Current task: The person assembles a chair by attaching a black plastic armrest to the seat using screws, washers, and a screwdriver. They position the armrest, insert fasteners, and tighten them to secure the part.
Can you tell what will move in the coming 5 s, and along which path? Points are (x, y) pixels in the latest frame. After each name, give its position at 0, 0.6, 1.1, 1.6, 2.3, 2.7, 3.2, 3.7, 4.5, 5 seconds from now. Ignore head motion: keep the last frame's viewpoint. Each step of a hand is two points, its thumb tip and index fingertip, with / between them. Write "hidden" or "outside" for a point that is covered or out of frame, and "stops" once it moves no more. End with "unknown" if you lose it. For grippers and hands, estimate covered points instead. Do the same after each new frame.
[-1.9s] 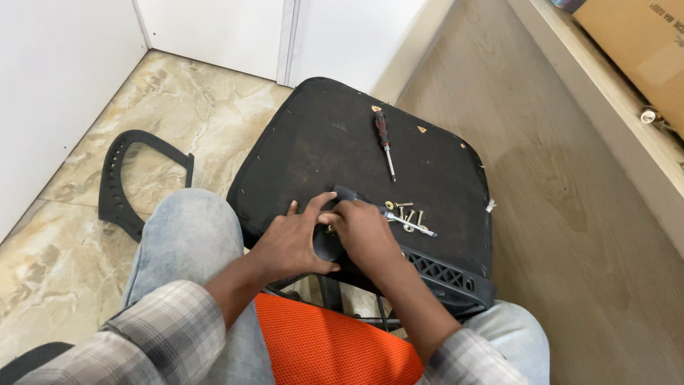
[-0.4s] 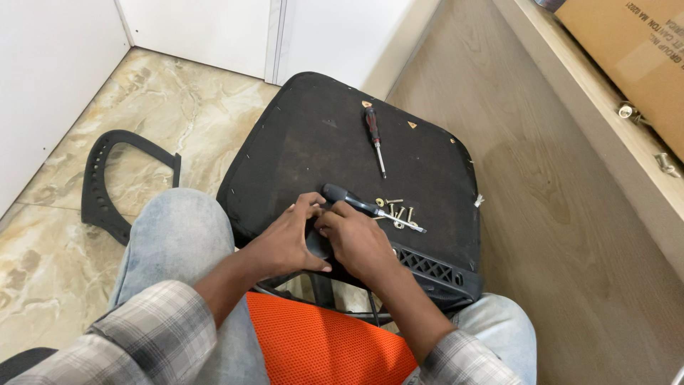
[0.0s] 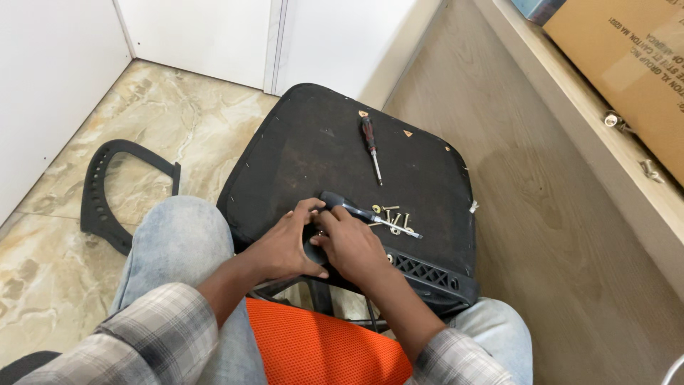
black plastic armrest: (393, 263) (390, 262) (389, 264) (387, 265) (387, 265) (382, 265) (384, 264) (383, 262) stops
left hand: (324, 278)/(320, 203) (322, 277)/(321, 202) (324, 277)/(323, 200) (323, 281)/(322, 200) (324, 279)/(320, 197) (323, 278)/(317, 199) (324, 274)/(314, 194) (322, 270)/(316, 191) (317, 268)/(310, 191) (316, 269)/(310, 191)
right hand: (319, 235)/(321, 224) (323, 237)/(324, 231) (316, 242)/(313, 229) (305, 229)/(317, 221) (307, 241)/(315, 227) (307, 240)/(318, 226) (304, 238)/(318, 224) (306, 236)/(318, 223) stops

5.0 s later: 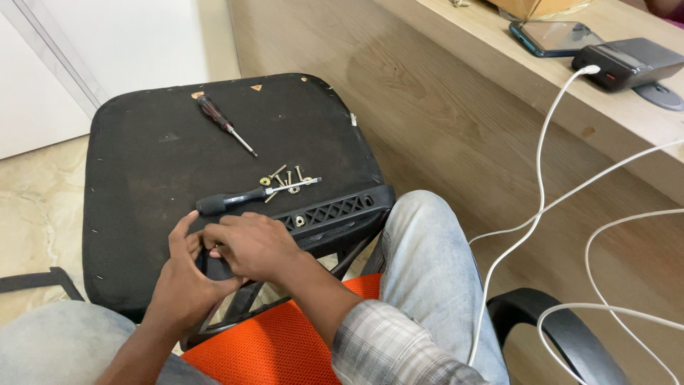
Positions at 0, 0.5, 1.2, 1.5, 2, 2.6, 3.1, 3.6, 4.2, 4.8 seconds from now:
left hand: (248, 278)/(189, 215) (250, 281)/(188, 214) (247, 279)/(189, 213) (250, 279)/(190, 216) (249, 281)/(190, 214) (243, 280)/(190, 215) (242, 279)/(190, 215) (248, 280)/(190, 215) (248, 279)/(198, 212) (250, 280)/(206, 214)

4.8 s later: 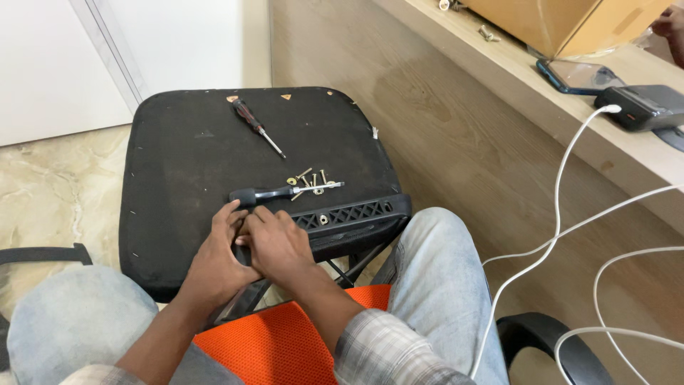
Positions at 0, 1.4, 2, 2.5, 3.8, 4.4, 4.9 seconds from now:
black plastic armrest: (323, 224) (292, 232) (290, 234) (290, 233) (289, 242) (283, 239) (282, 243)
left hand: (267, 269)/(234, 201) (246, 239)/(240, 235) (246, 249)/(233, 253) (244, 250)/(233, 251) (248, 253)/(232, 261) (242, 250)/(219, 275) (235, 269)/(227, 262)
right hand: (242, 236)/(249, 228) (296, 247)/(296, 231) (299, 249)/(296, 232) (296, 252)/(294, 232) (297, 265)/(295, 240) (296, 265)/(291, 237) (293, 271)/(289, 241)

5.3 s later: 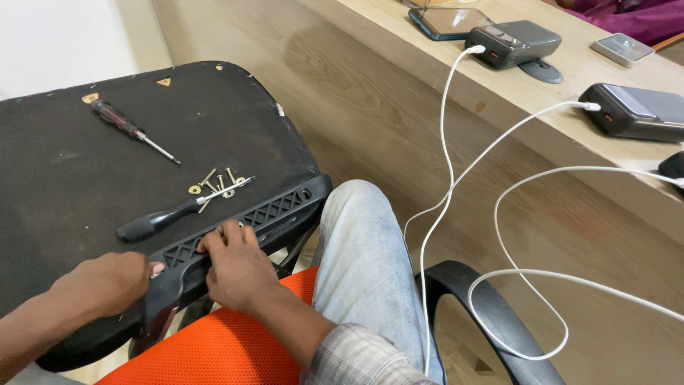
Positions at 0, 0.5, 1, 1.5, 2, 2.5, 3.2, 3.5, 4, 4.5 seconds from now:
black plastic armrest: (199, 251) (203, 249) (204, 246) (202, 247) (199, 248) (201, 249) (208, 251) (202, 239) (195, 237) (209, 226)
left hand: (158, 266)/(136, 290) (162, 265)/(141, 294) (150, 281)/(143, 274) (159, 275)/(140, 286) (165, 266)/(147, 282) (166, 274)/(146, 291) (170, 278)/(164, 271) (166, 261)/(152, 271) (162, 257)/(156, 238) (165, 259)/(160, 239)
right hand: (213, 277)/(204, 247) (213, 277)/(207, 246) (213, 279)/(206, 246) (211, 277)/(206, 246) (214, 278)/(206, 247) (217, 276)/(208, 245) (225, 276)/(218, 247) (218, 251)/(215, 238) (172, 216)/(159, 188) (162, 153)/(173, 138)

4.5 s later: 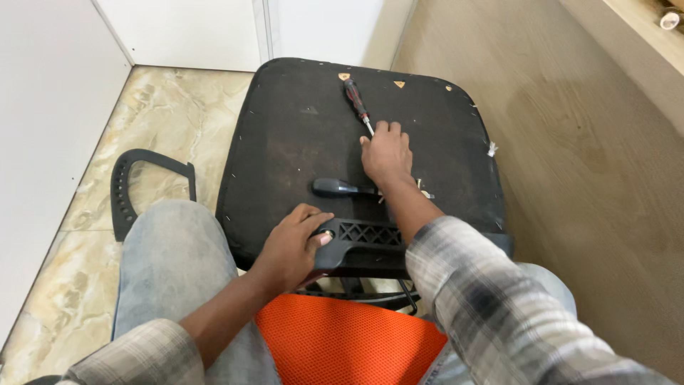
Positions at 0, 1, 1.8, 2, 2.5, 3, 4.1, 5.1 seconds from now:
red-handled screwdriver: (361, 110) (379, 191) (321, 198) (328, 212) (323, 209) (347, 193) hidden hidden
black plastic armrest: (385, 237) (418, 243) (418, 247) (418, 247) (418, 247) (418, 247) (396, 235) (401, 233)
left hand: (327, 236)/(331, 216) (320, 237)/(321, 224) (292, 157)/(319, 165) (349, 162)/(333, 201) (351, 175)/(331, 210) (380, 197)/(368, 179) (315, 238)/(309, 229) (313, 232)/(307, 226)
right hand: (364, 139)/(378, 130) (343, 229)/(346, 229) (323, 239)/(323, 227) (316, 238)/(321, 237) (317, 239)/(323, 228) (325, 227)/(335, 215) (280, 284)/(266, 253) (320, 239)/(319, 213)

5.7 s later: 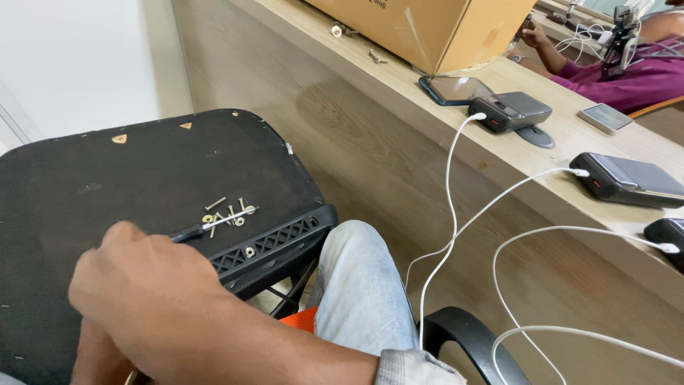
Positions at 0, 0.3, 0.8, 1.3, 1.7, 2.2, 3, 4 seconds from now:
left hand: (152, 303)/(143, 303) (151, 303)/(143, 303) (151, 304)/(143, 304) (154, 305)/(147, 306) (152, 310)/(144, 312) (154, 323)/(147, 317) (160, 301)/(154, 313) (167, 300)/(162, 314)
right hand: (140, 324)/(119, 288) (116, 289)/(138, 266) (116, 315)/(129, 292) (67, 302)/(103, 284) (139, 308)/(133, 258) (89, 303)/(124, 284) (140, 320)/(121, 282) (128, 305)/(114, 276)

